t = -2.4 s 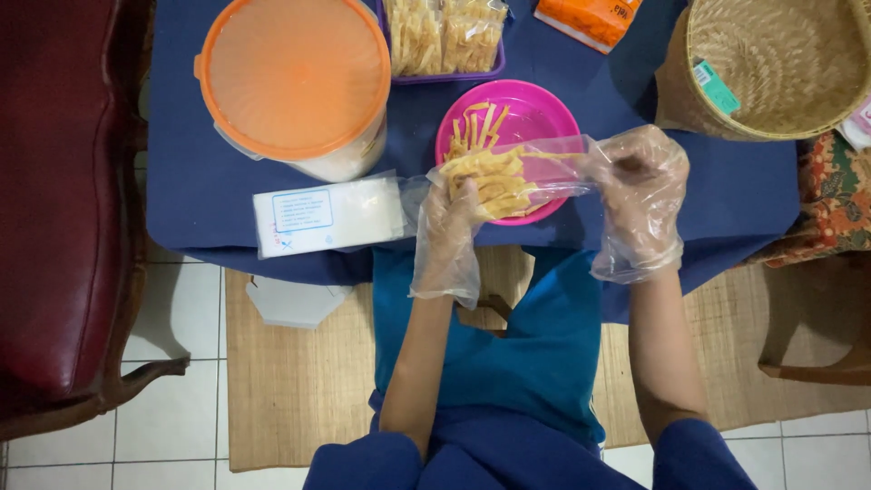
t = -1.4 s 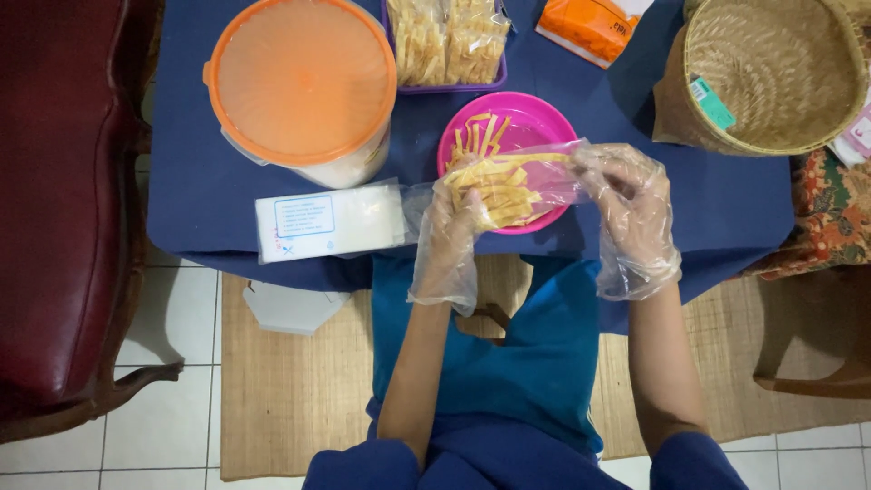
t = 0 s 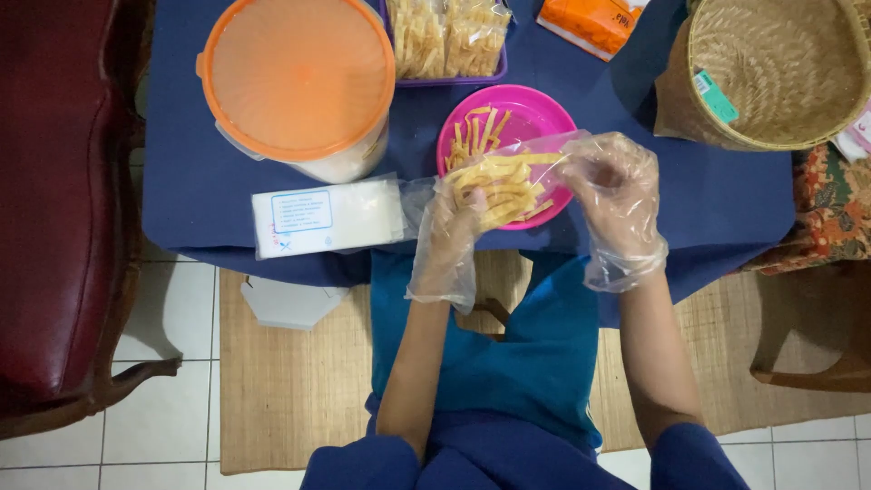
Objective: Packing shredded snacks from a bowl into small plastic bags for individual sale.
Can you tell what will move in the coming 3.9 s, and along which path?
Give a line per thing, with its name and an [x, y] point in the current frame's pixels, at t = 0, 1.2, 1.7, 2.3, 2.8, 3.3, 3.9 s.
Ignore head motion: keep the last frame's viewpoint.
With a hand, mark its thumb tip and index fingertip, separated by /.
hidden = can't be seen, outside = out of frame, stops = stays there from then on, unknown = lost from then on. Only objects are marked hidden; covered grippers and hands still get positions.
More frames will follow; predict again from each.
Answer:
clear bag filled with snack strips: [501, 188] [493, 189] [491, 188] [468, 163] [500, 171] [507, 172] [506, 189]
long yellow snack strip: [525, 159] [499, 162] [491, 162] hidden hidden hidden hidden
left hand: [479, 184]/[476, 163] [475, 177]/[481, 165] [474, 184]/[473, 169] [450, 180]/[442, 159] [484, 187]/[469, 173] [504, 196]/[487, 181] [496, 189]/[490, 174]
right hand: [552, 169]/[563, 163] [567, 192]/[575, 192] [544, 195]/[554, 192] [630, 125]/[660, 134] [495, 179]/[515, 157] [510, 174]/[528, 147] [496, 212]/[506, 184]

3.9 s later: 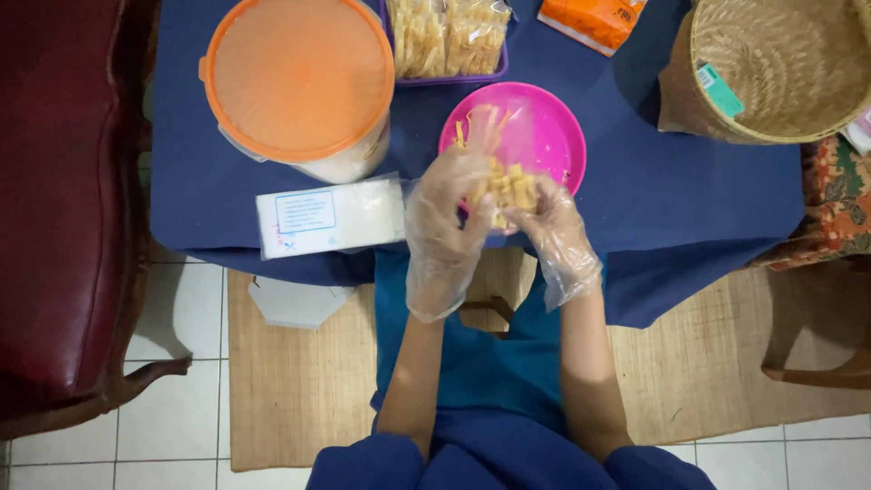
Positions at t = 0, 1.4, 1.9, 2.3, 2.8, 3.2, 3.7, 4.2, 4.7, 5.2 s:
clear bag filled with snack strips: [506, 186] [498, 199] [510, 90] [475, 26] [466, 32] [429, 40] [418, 34] [410, 27] stops
left hand: [496, 187]/[489, 172] [502, 207]/[481, 177] [429, 172]/[426, 159] [403, 167]/[406, 156] [408, 169]/[410, 157] [402, 170]/[405, 158] [401, 176]/[403, 158] [391, 169]/[393, 159] stops
right hand: [498, 210]/[508, 181] [482, 209]/[493, 188] [514, 101]/[518, 80] [486, 37]/[485, 49] [473, 51]/[475, 53] [453, 46]/[453, 42] [423, 55]/[438, 61] [415, 38]/[425, 22] [409, 49]/outside [426, 40]/[424, 44]

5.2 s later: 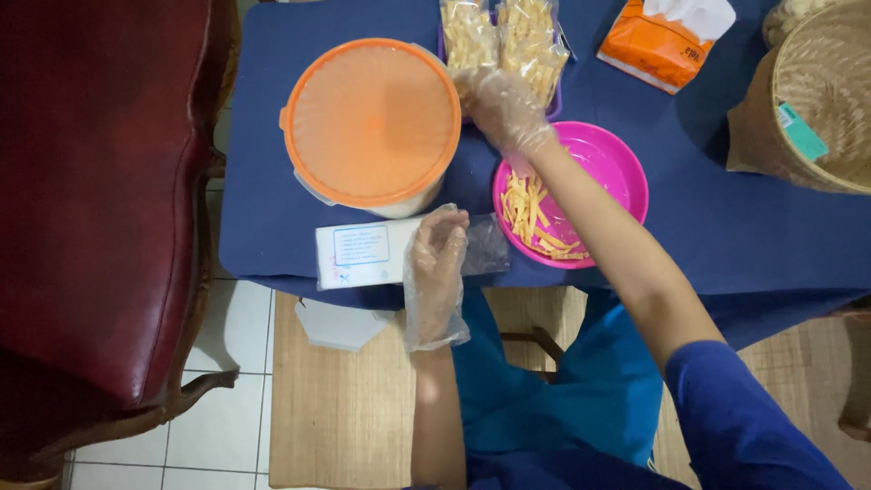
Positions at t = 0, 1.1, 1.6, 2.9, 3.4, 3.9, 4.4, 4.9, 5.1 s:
right hand: [487, 85]/[484, 88] [449, 82]/[494, 30] [464, 66]/[483, 28] [462, 71]/[455, 30] [482, 91]/[470, 71] [485, 102]/[475, 91] [495, 99]/[494, 100] [466, 69]/[501, 49] [483, 65]/[487, 60]

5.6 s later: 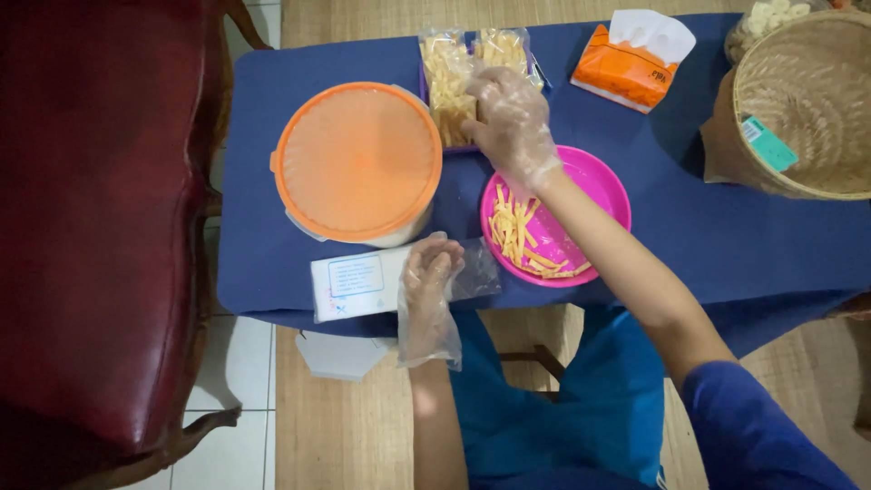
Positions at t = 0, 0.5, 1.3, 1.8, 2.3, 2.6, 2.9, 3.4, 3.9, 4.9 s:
small clear plastic bag: hidden hidden [465, 266] [468, 269] [480, 281] [516, 290] [556, 293] [638, 277] [600, 281] [593, 263]
left hand: [445, 251]/[444, 238] [452, 270]/[442, 246] [453, 276]/[447, 262] [451, 298]/[442, 258] [449, 277]/[463, 259] [515, 289]/[497, 283] [536, 283]/[527, 270] [639, 305]/[618, 217] [591, 309]/[583, 239] [560, 300]/[554, 252]
right hand: [466, 119]/[473, 92] [611, 259]/[624, 254] [486, 288]/[495, 272] [492, 289]/[497, 275] [510, 276]/[511, 265] [543, 303]/[557, 234] [573, 289]/[595, 211] [651, 255]/[686, 231] [599, 266]/[633, 227] [606, 247]/[643, 222]

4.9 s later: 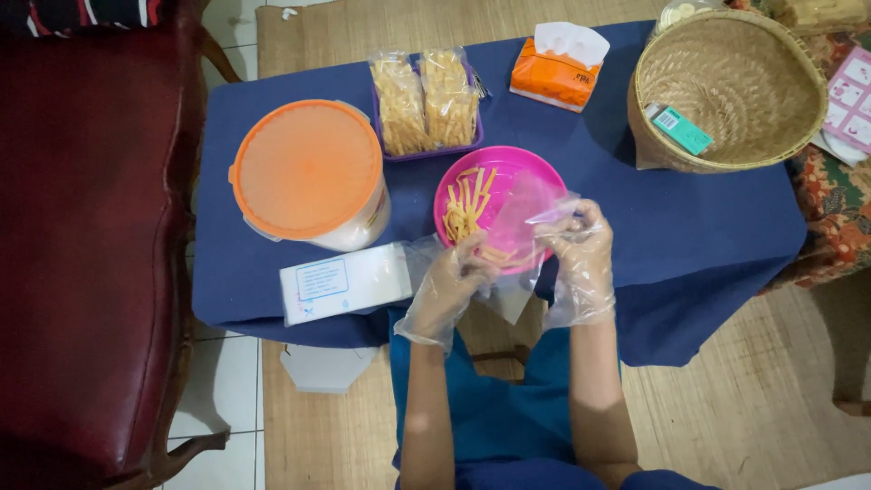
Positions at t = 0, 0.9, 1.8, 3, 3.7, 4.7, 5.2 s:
small clear plastic bag: [521, 245] [525, 241] [520, 248] [510, 265] [501, 263] [511, 295] [509, 299]
left hand: [493, 279]/[487, 238] [497, 278]/[485, 233] [480, 252]/[450, 209] [486, 255]/[482, 246] [484, 256]/[483, 252] [494, 259]/[503, 253] [505, 272]/[511, 257]
right hand: [533, 229]/[562, 204] [536, 226]/[570, 205] [522, 236]/[558, 204] [508, 270]/[531, 242] [522, 278]/[529, 221] [518, 261]/[514, 281] [508, 267]/[505, 266]

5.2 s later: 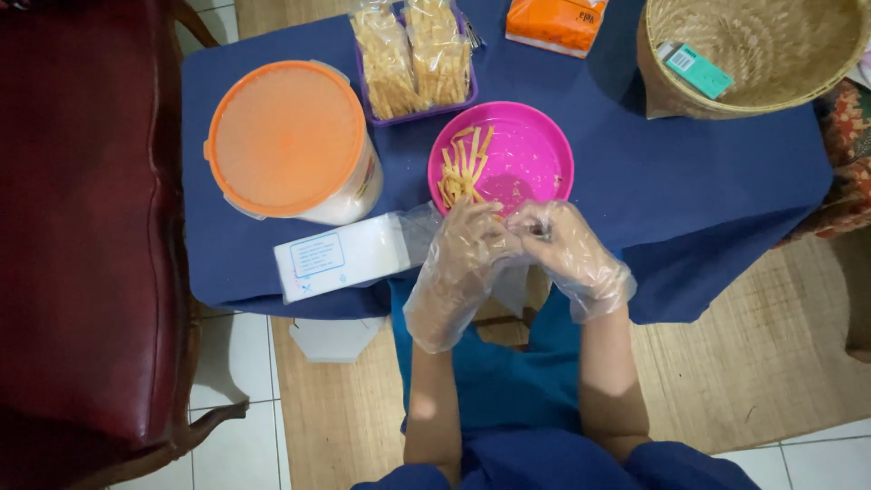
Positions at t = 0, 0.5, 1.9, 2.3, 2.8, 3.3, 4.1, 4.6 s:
small clear plastic bag: [506, 267] [463, 260] [485, 241] [501, 253] [514, 223] [509, 197] [491, 189] [429, 163]
long yellow snack strip: hidden hidden [544, 214] [523, 230] [497, 250] [482, 212] [474, 217] [424, 205]
left hand: [500, 238]/[507, 222] [445, 249]/[443, 252] [490, 237]/[485, 236] [506, 238]/[505, 236] [495, 239]/[443, 179] [435, 215]/[435, 207] [446, 208]/[433, 199] [396, 208]/[388, 203]
right hand: [504, 233]/[501, 231] [515, 203]/[500, 199] [554, 216]/[586, 215] [516, 246]/[507, 233] [551, 204]/[561, 203] [573, 193]/[570, 206] [561, 195]/[566, 198] [533, 172]/[541, 165]

